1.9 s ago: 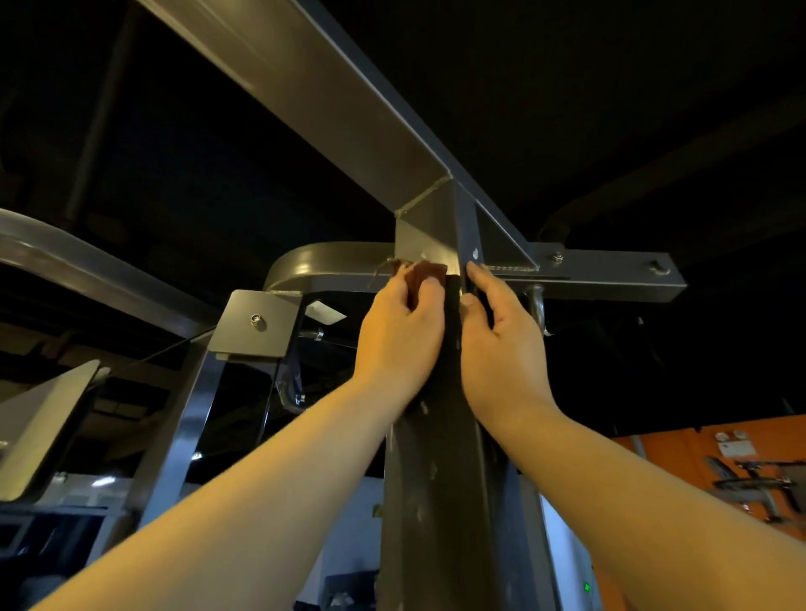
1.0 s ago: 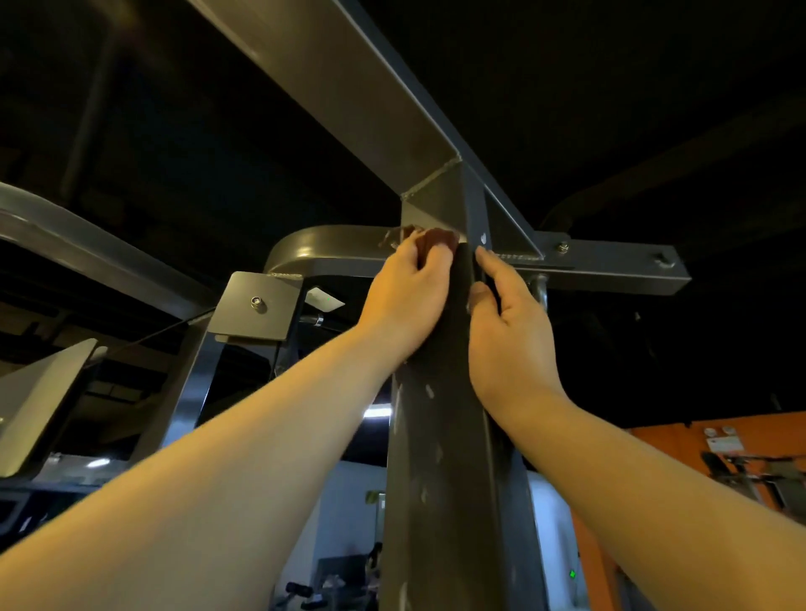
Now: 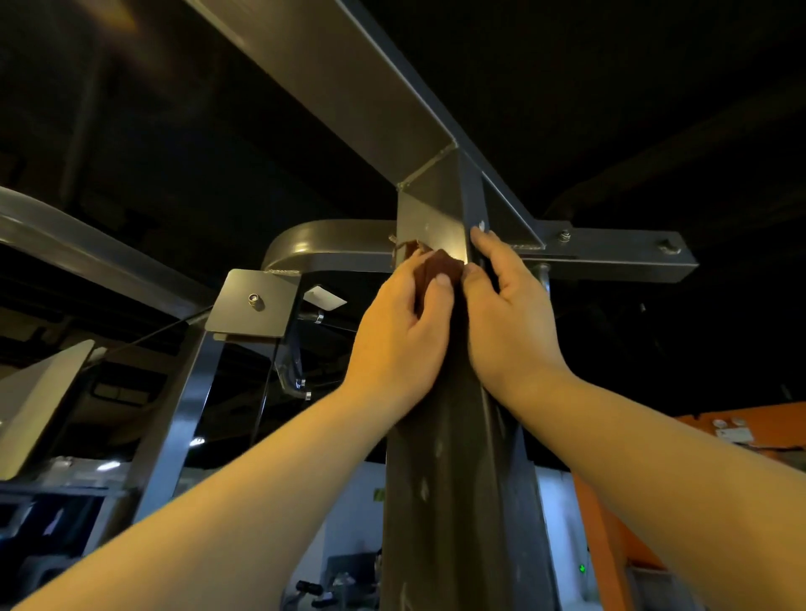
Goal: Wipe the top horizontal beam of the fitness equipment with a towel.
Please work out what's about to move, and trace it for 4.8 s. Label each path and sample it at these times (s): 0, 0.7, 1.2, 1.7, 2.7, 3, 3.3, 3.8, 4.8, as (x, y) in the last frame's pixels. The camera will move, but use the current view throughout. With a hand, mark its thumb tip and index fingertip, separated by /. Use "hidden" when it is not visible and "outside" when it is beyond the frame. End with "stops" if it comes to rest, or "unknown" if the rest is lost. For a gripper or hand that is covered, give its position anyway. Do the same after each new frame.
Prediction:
brown towel: (436, 268) (436, 242) (445, 261) (424, 275) (442, 318) (431, 311) (439, 320) (436, 276) (431, 316)
left hand: (448, 271)/(454, 262) (452, 245)/(468, 252) (459, 267)/(484, 264) (438, 281)/(457, 283) (456, 344)/(467, 305) (445, 330)/(438, 283) (452, 336)/(463, 299) (452, 269)/(464, 285) (430, 312)/(445, 304)
right hand: (472, 259)/(481, 218) (470, 261)/(484, 218) (473, 261)/(485, 214) (475, 264)/(486, 219) (475, 263)/(485, 219) (473, 265)/(482, 223) (478, 270)/(483, 231) (482, 287)/(486, 245) (480, 324)/(488, 272)

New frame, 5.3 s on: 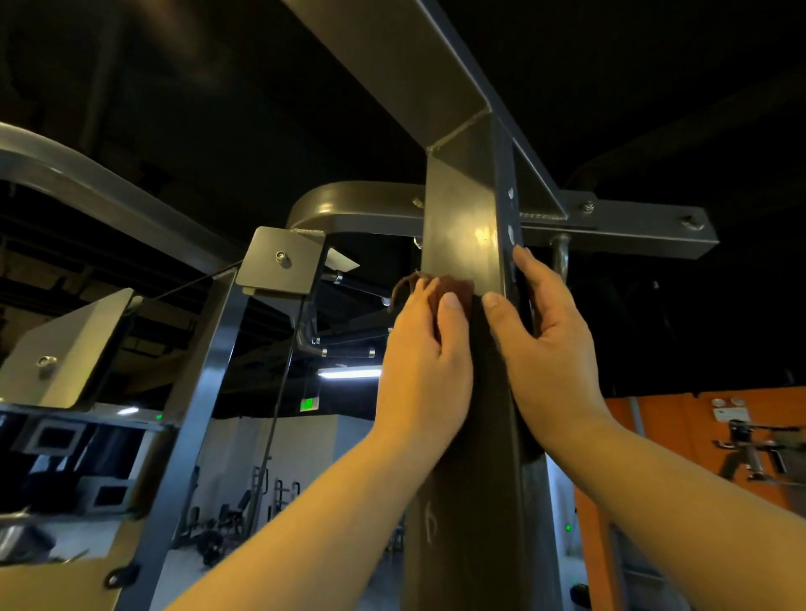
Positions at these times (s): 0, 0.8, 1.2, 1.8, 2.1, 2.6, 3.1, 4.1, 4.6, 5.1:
brown towel: (447, 291) (448, 317) (441, 292) (458, 353) (447, 325) (469, 371) (482, 404) (444, 319) (441, 316) (440, 301)
left hand: (449, 294)/(463, 288) (454, 328)/(448, 294) (457, 301)/(437, 267) (468, 370)/(468, 332) (461, 341)/(474, 321) (475, 397)/(473, 347) (497, 438)/(480, 371) (456, 329)/(478, 320) (452, 330)/(471, 325) (450, 311)/(445, 291)
right hand: (492, 294)/(522, 239) (496, 297)/(525, 247) (500, 296)/(523, 247) (500, 296)/(520, 251) (500, 295)/(522, 250) (498, 293)/(523, 250) (510, 322)/(524, 273) stops

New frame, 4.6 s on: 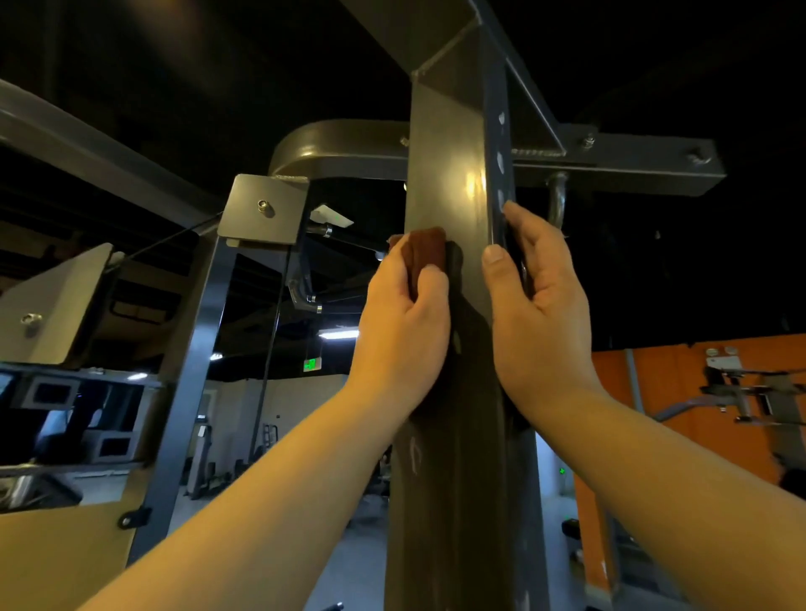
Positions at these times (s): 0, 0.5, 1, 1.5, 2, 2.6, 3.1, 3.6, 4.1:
brown towel: (424, 251) (425, 238) (453, 273) (432, 278) (444, 335) (425, 300) (431, 324) (445, 349) (433, 435)
left hand: (437, 265)/(456, 259) (435, 245)/(431, 228) (478, 273)/(474, 275) (448, 285)/(455, 259) (462, 350)/(441, 291) (439, 308)/(447, 275) (440, 337)/(423, 287) (455, 365)/(428, 305) (446, 468)/(413, 379)
right hand: (494, 255)/(509, 203) (494, 253)/(508, 202) (498, 257)/(508, 203) (493, 255)/(508, 204) (493, 254)/(502, 205) (488, 275)/(506, 219) (492, 284)/(509, 229) (494, 308)/(514, 249) (493, 377)/(513, 309)

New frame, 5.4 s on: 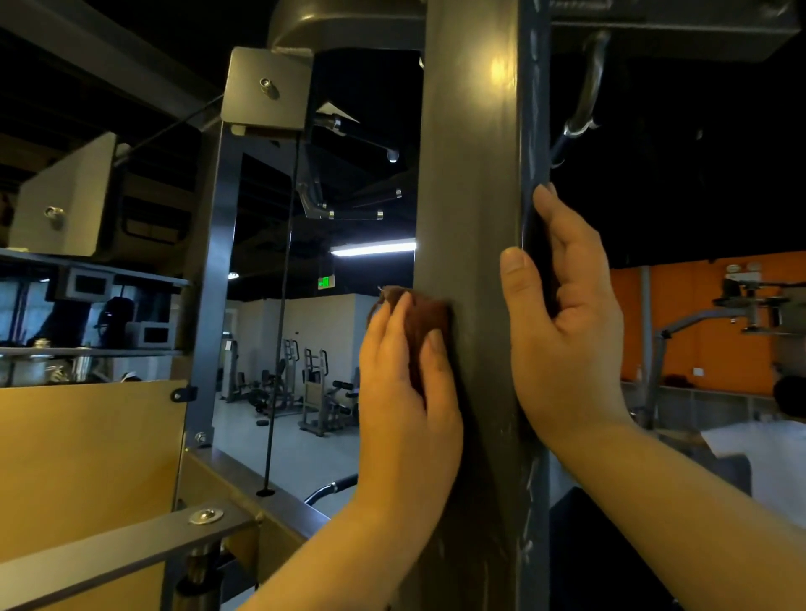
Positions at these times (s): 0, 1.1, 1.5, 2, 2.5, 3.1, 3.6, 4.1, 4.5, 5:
brown towel: (426, 321) (437, 318) (455, 337) (444, 351) (444, 369) (461, 336) (464, 379) (439, 346) (449, 361) (456, 369)
left hand: (431, 337)/(406, 288) (439, 327)/(437, 286) (464, 350)/(443, 287) (462, 372)/(427, 299) (461, 384)/(426, 308) (480, 356)/(442, 276) (483, 404)/(446, 317) (457, 362)/(432, 292) (464, 375)/(427, 294) (474, 390)/(432, 306)
right hand: (512, 260)/(543, 196) (512, 262)/(543, 198) (514, 261)/(547, 197) (513, 261)/(547, 202) (516, 269)/(544, 208) (515, 270)/(545, 206) (514, 270)/(546, 210) (515, 270)/(545, 211) (517, 269)/(544, 209) (516, 341)/(540, 269)

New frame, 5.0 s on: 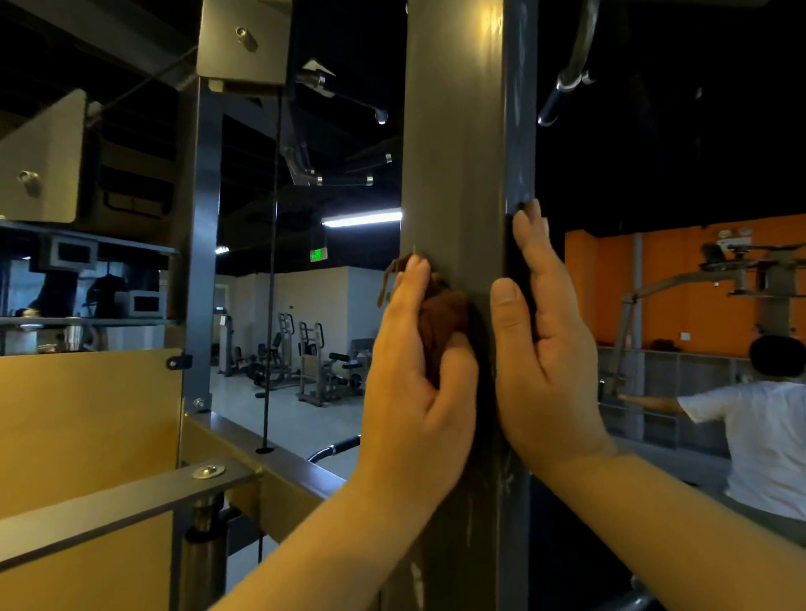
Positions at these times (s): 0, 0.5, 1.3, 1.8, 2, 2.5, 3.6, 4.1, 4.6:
brown towel: (442, 319) (432, 362) (454, 560) outside (499, 549) (507, 576) outside (460, 600) (452, 543)
left hand: (459, 337)/(418, 258) (450, 382)/(401, 304) (475, 584)/(425, 480) outside/(473, 559) (514, 579)/(475, 465) outside/(488, 492) outside/(467, 565) outside/(428, 506) (459, 568)/(419, 469)
right hand: (500, 290)/(524, 218) (499, 313)/(523, 244) (491, 336)/(524, 259) (483, 356)/(527, 272) (485, 355)/(527, 272) (489, 354)/(530, 277) (484, 392)/(519, 314) (475, 413)/(509, 334) (476, 419)/(511, 338)

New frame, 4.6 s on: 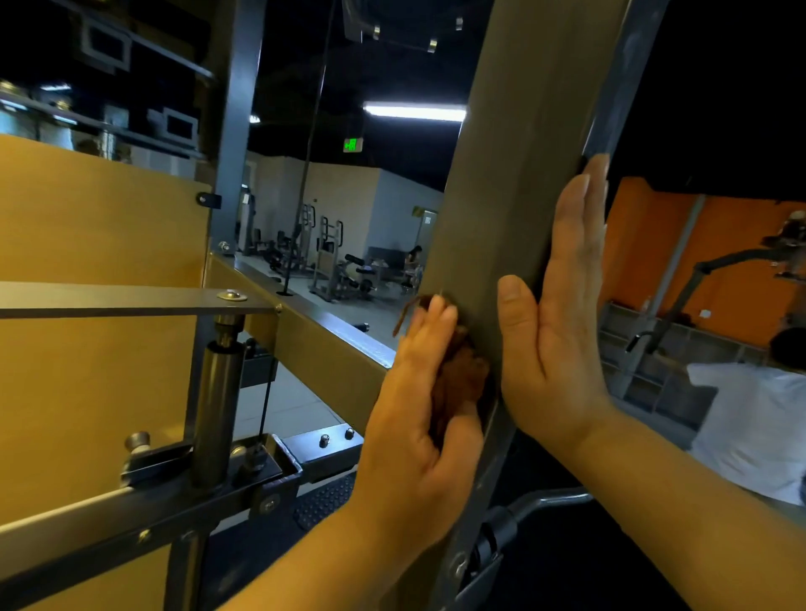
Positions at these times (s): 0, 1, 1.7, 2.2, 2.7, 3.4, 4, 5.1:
brown towel: (460, 375) (446, 441) (424, 505) (425, 472) (427, 463) (426, 476) (428, 484) (424, 478)
left hand: (461, 396)/(443, 309) (448, 469)/(423, 379) (425, 521)/(411, 438) (424, 488)/(418, 408) (427, 480)/(418, 399) (426, 494)/(419, 409) (431, 510)/(427, 425) (419, 501)/(417, 409)
right hand: (514, 270)/(576, 194) (501, 309)/(559, 240) (472, 399)/(532, 331) (469, 416)/(526, 350) stops

